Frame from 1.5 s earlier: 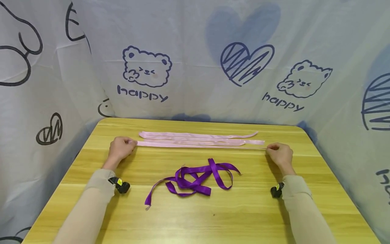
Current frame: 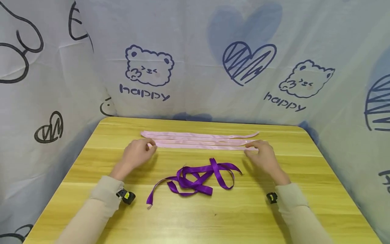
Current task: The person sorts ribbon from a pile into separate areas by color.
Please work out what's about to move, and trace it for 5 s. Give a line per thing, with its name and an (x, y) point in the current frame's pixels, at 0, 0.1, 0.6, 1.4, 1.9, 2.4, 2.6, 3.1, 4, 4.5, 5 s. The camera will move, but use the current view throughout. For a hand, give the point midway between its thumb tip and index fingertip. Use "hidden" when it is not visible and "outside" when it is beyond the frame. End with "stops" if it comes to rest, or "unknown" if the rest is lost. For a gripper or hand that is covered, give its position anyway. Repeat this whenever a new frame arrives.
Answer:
short purple ribbon: (229, 170) (229, 170) (222, 168) (228, 206) (225, 205) (225, 204) (225, 203) (222, 200) (195, 158) (195, 163) (195, 166)
long purple ribbon: (196, 186) (196, 186) (196, 186) (192, 203) stops
purple ribbon with frayed tip: (175, 178) (175, 178) (175, 178) (177, 194) stops
left hand: (156, 145) (165, 150) (187, 165) (191, 179) (195, 175) (187, 169) (188, 162) (186, 163) (150, 151) (146, 159) (144, 165)
right hand: (242, 148) (234, 152) (210, 165) (198, 178) (197, 178) (201, 172) (201, 167) (203, 166) (220, 161) (228, 164) (236, 166)

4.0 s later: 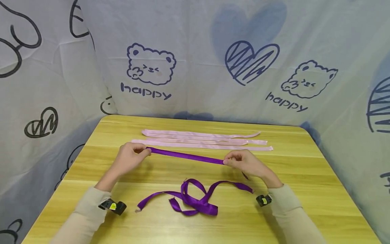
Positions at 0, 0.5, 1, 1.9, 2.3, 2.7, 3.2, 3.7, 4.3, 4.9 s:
short purple ribbon: (196, 158) (196, 163) (197, 166) (196, 170) stops
long purple ribbon: (194, 203) (194, 203) (194, 203) (194, 203) (194, 203) (194, 203) (194, 203) (194, 202) (189, 180) (192, 168)
purple ribbon with frayed tip: (177, 195) (177, 195) (177, 195) (177, 195) (177, 195) (177, 195) (177, 195) (177, 195) (184, 198) (186, 201)
left hand: (152, 151) (147, 158) (145, 165) (146, 168) (145, 163) (161, 163) (181, 178) (186, 180) (186, 171) (188, 170)
right hand: (222, 161) (230, 164) (237, 166) (237, 167) (234, 158) (216, 165) (196, 175) (193, 181) (193, 174) (193, 166)

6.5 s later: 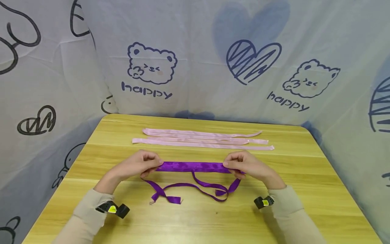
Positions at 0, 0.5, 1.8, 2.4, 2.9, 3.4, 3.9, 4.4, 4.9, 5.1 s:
long purple ribbon: (194, 165) (189, 173) (195, 167) (197, 172) stops
purple ribbon with frayed tip: (200, 190) (204, 198) (204, 198) (204, 198) (204, 198) (204, 198) (204, 198) (204, 198) (204, 198) (202, 195)
left hand: (160, 164) (153, 162) (140, 164) (136, 168) (135, 170) (134, 171) (133, 165) (159, 164) (183, 183) (184, 187)
right hand: (222, 164) (217, 182) (251, 166) (260, 170) (258, 173) (258, 173) (259, 167) (237, 164) (203, 185) (197, 192)

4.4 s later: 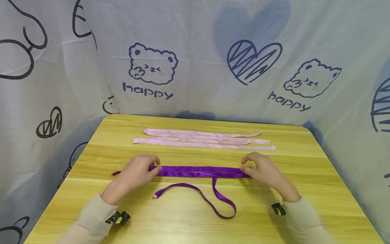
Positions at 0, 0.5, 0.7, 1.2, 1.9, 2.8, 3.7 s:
purple ribbon with frayed tip: (205, 198) (205, 198) (203, 195) (198, 195) (196, 186) (194, 175) (199, 178)
left hand: (160, 164) (184, 183) (185, 187) (187, 188) (169, 181) (157, 177) (148, 176)
right hand: (238, 164) (204, 185) (198, 192) (197, 195) (212, 189) (236, 167) (246, 176)

